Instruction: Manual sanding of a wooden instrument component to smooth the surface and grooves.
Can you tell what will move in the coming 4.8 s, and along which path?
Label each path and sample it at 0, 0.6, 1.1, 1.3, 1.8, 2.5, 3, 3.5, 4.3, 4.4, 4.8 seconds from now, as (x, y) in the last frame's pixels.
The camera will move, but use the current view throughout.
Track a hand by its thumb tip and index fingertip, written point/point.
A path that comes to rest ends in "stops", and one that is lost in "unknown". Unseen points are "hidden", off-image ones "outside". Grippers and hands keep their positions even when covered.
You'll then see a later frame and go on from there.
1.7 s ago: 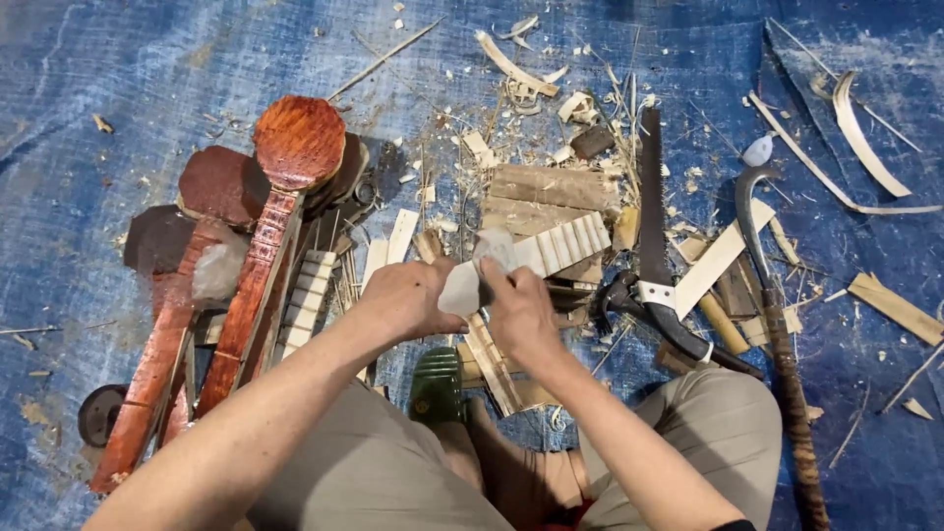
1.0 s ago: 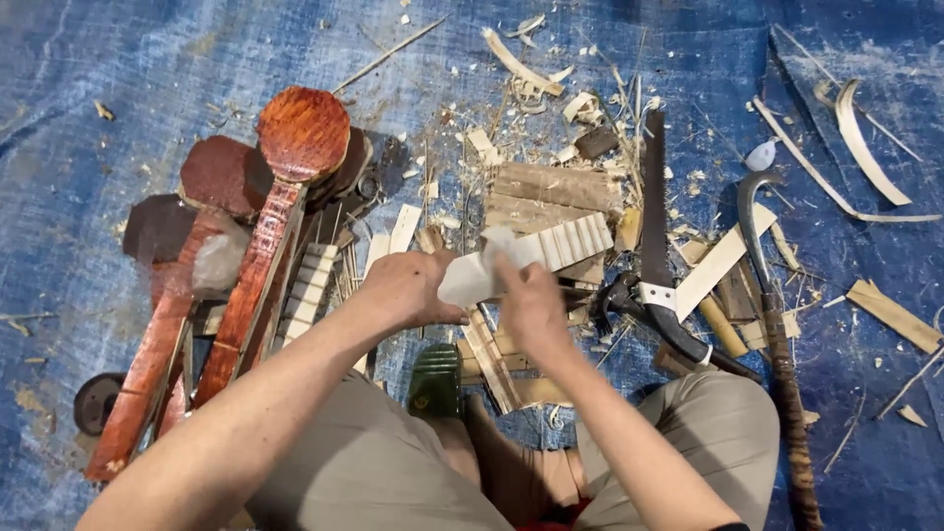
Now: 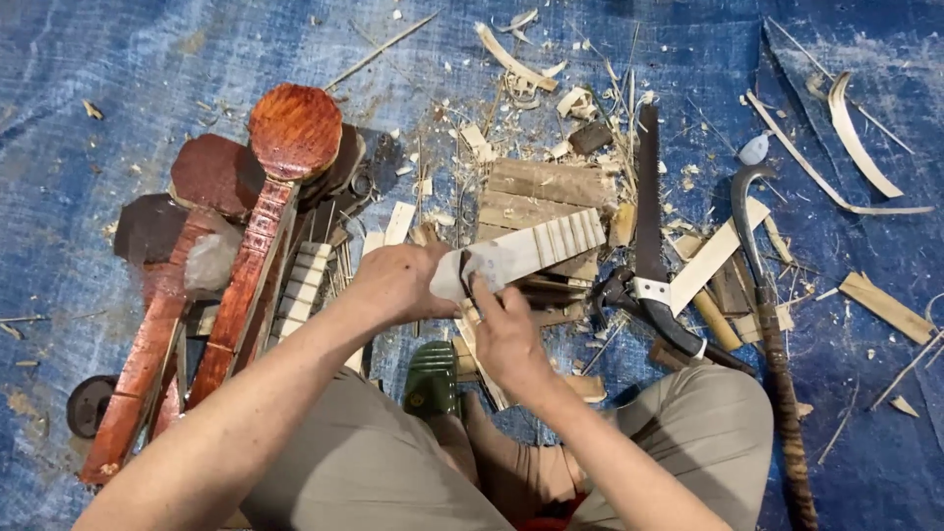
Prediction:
pale grooved wooden fretboard: (516, 254) (513, 255) (509, 254) (510, 249) (509, 245) (513, 239) (511, 239) (513, 243) (504, 273) (504, 271) (496, 261)
folded piece of sandpaper: (476, 271) (528, 257) (500, 275) (520, 251) (526, 221) (466, 207) (499, 206) (510, 211) (526, 233) (529, 232) (534, 246)
left hand: (454, 312)/(441, 254) (455, 310)/(443, 254) (453, 301)/(444, 252) (443, 269)/(438, 242) (438, 267)/(440, 235) (428, 252)/(432, 232) (432, 251)/(435, 228) (425, 257)/(431, 229) (445, 293)/(441, 290) (444, 289)/(441, 286) (423, 274)/(427, 266)
right hand: (479, 300)/(483, 281) (524, 303)/(519, 258) (503, 322)/(488, 276) (522, 300)/(513, 258) (519, 269)/(510, 228) (469, 244)/(455, 231) (490, 247)/(484, 221) (502, 261)/(489, 220) (517, 278)/(511, 249) (516, 277)/(511, 250) (543, 284)/(535, 262)

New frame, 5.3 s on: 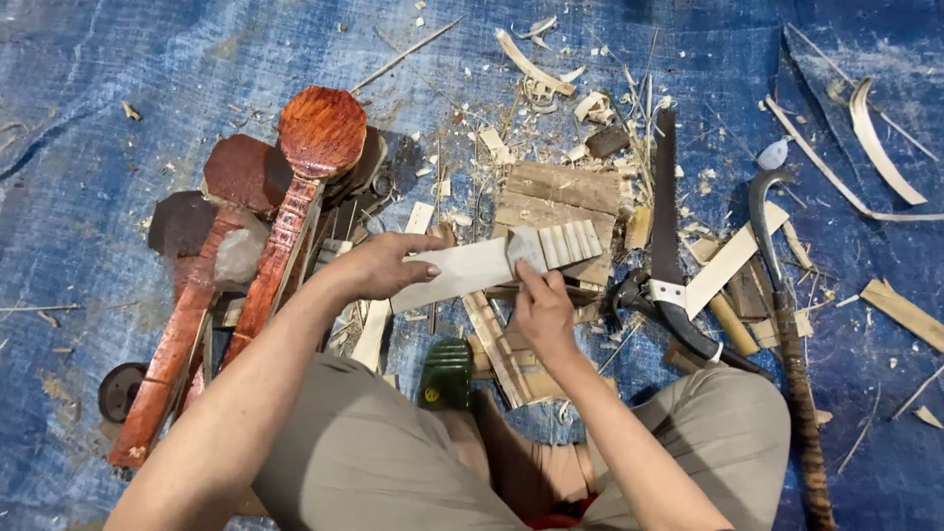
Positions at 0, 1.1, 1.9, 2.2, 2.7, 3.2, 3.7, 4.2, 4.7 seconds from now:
pale grooved wooden fretboard: (490, 263) (477, 253) stops
folded piece of sandpaper: (525, 249) (545, 203) (552, 230) (529, 206) (546, 205) (547, 249) (536, 248) (540, 205) (559, 213)
left hand: (431, 278)/(442, 253) (429, 270)/(429, 241) (420, 256)/(423, 238) (422, 253)/(425, 236) (422, 257)/(425, 239) (420, 254)/(421, 236) stops
right hand: (515, 298)/(506, 269) (551, 228)/(546, 212) (550, 258)/(534, 249) (525, 237)/(519, 227) (540, 229)/(534, 225) (542, 262)/(538, 268) (533, 274)/(521, 269) (542, 228)/(531, 219) (557, 240)/(542, 229)

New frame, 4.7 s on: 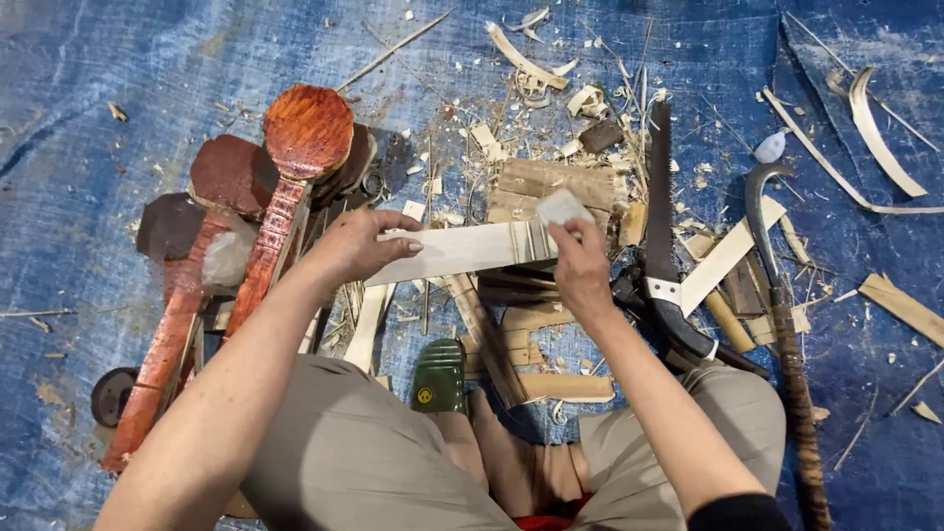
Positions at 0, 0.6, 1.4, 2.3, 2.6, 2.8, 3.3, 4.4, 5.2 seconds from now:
folded piece of sandpaper: (561, 211) (560, 226) (561, 200) (564, 230) (574, 210) (554, 202) (584, 243) (582, 246) (584, 221)
left hand: (415, 250)/(415, 231) (414, 250)/(414, 231) (413, 244)/(413, 228) (412, 244)/(411, 229) (414, 246)/(412, 231) (414, 247)/(411, 232) (412, 247)/(413, 234) (401, 234)/(399, 223) (403, 233)/(400, 223)
right hand: (558, 238)/(544, 227) (558, 247)/(541, 240) (560, 219)/(552, 208) (561, 260)/(549, 256) (571, 235)/(557, 226) (551, 226)/(539, 219) (611, 267)/(606, 256) (585, 266)/(570, 258) (583, 252)/(575, 228)

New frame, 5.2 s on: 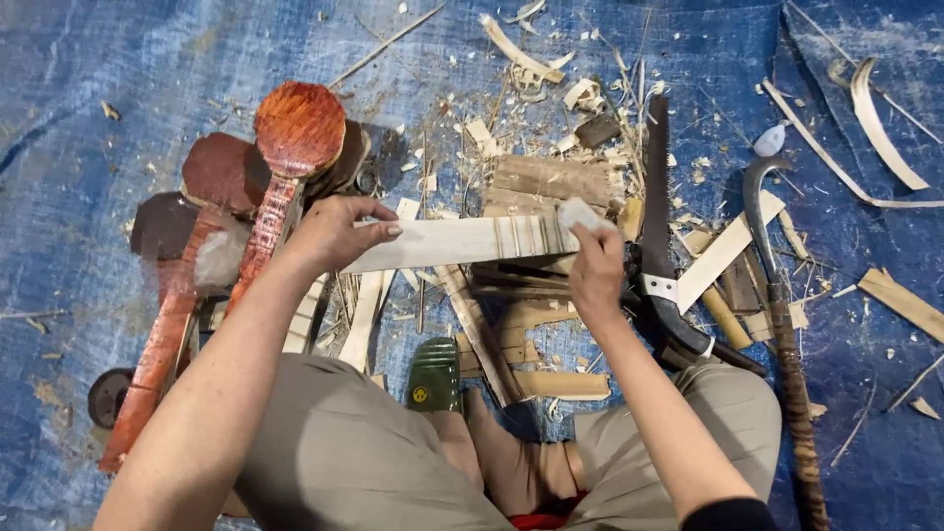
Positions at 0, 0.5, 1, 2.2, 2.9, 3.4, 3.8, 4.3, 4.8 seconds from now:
pale grooved wooden fretboard: (457, 240) (456, 239) (452, 241) (456, 244) (455, 244) (462, 241) (482, 219) (501, 218) (490, 235)
folded piece of sandpaper: (580, 218) (574, 255) (575, 213) (584, 202) (582, 204) (603, 302) (604, 318) (611, 324) (545, 235)
left hand: (394, 234)/(392, 224) (394, 235)/(391, 224) (390, 232)/(389, 223) (390, 237)/(389, 229) (388, 235)/(386, 226) (397, 232)/(379, 207) (410, 194)/(401, 171) (450, 236)/(462, 232) (458, 280)/(445, 262)
right hand: (579, 250)/(570, 226) (578, 280)/(568, 263) (562, 246)/(561, 225) (580, 208)/(592, 221) (586, 220)/(585, 218) (605, 334)/(602, 316) (621, 332)/(622, 324) (628, 325)/(632, 323) (561, 289)/(550, 253)

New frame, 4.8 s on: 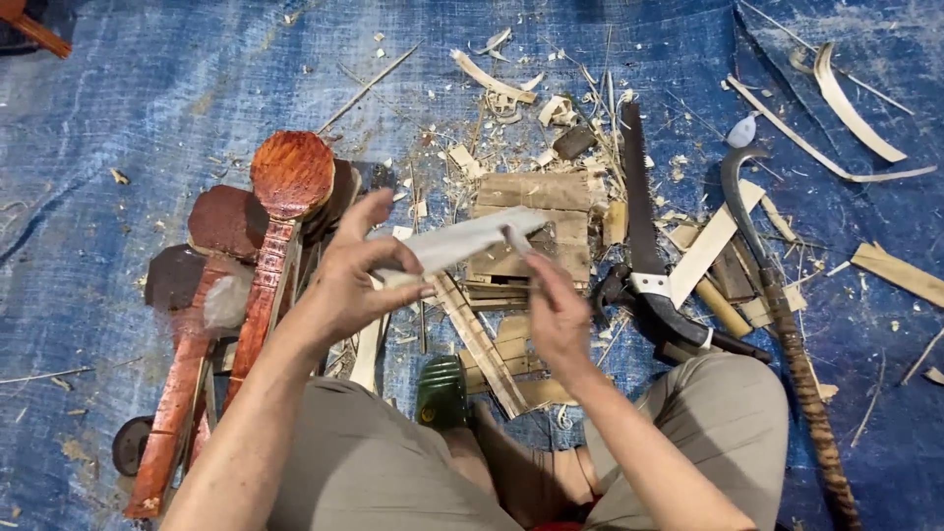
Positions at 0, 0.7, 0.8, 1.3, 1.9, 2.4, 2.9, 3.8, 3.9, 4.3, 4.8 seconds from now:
pale grooved wooden fretboard: (457, 243) (449, 219) (450, 221) (466, 259) (454, 269) (449, 269) (455, 262) (453, 265) (450, 265) (451, 260) (444, 271)
folded piece of sandpaper: (516, 240) (490, 224) (523, 222) (425, 253) (547, 219) (497, 216) (393, 257) (449, 234) (517, 222) (402, 257) (512, 216)
left hand: (430, 289)/(416, 273) (372, 234)/(346, 193) (369, 232)/(352, 201) (412, 275)/(409, 248) (399, 290)/(406, 259) (392, 302)/(399, 281) (397, 294)/(405, 274) (393, 288)/(400, 272) (392, 286)/(400, 269) (391, 286)/(399, 267) (390, 293)/(399, 274)
right hand: (538, 292)/(523, 258) (513, 246)/(505, 237) (542, 243)/(535, 239) (433, 299)/(434, 286) (550, 238)/(547, 230) (504, 241)/(497, 234) (428, 282)/(413, 277) (475, 261)/(467, 254) (519, 243)/(518, 237) (439, 284)/(424, 275) (513, 242)/(510, 234)

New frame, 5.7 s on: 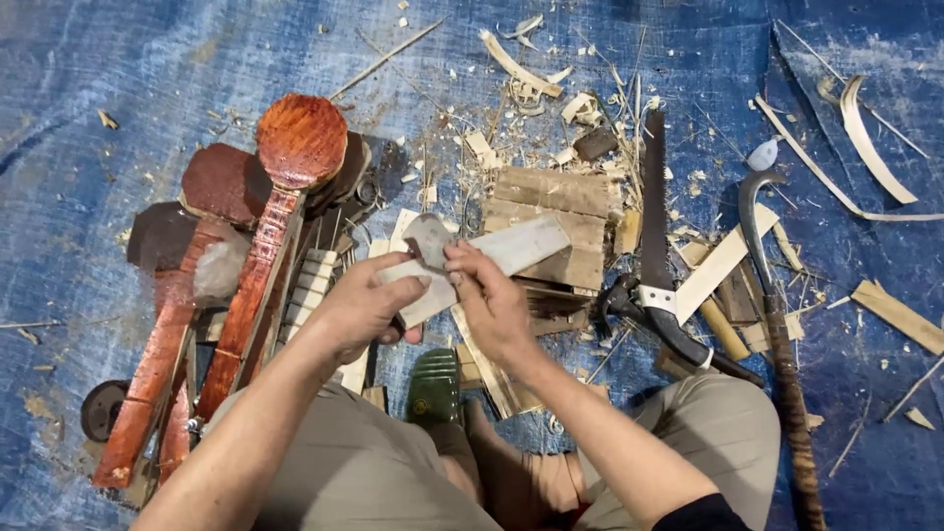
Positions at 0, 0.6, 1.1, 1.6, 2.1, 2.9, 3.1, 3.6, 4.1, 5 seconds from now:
folded piece of sandpaper: (429, 240) (480, 225) (537, 207) (504, 218) (435, 263) (481, 224) (539, 213) (509, 213) (461, 237) (477, 246)
left hand: (417, 282)/(424, 264) (423, 280)/(430, 263) (418, 282)/(426, 263) (416, 279)/(426, 263) (414, 270)/(424, 261) (416, 278)/(425, 262) (416, 272)/(425, 259) (417, 284)/(425, 264) (414, 276)/(424, 260) (430, 238)/(451, 265)
right hand: (463, 269)/(452, 262) (501, 259)/(490, 248) (551, 231)/(546, 222) (525, 251)/(516, 243) (473, 288)/(457, 277) (504, 254)/(501, 245) (551, 234)/(548, 231) (524, 233)/(518, 225) (491, 264)/(482, 254) (497, 286)/(492, 280)

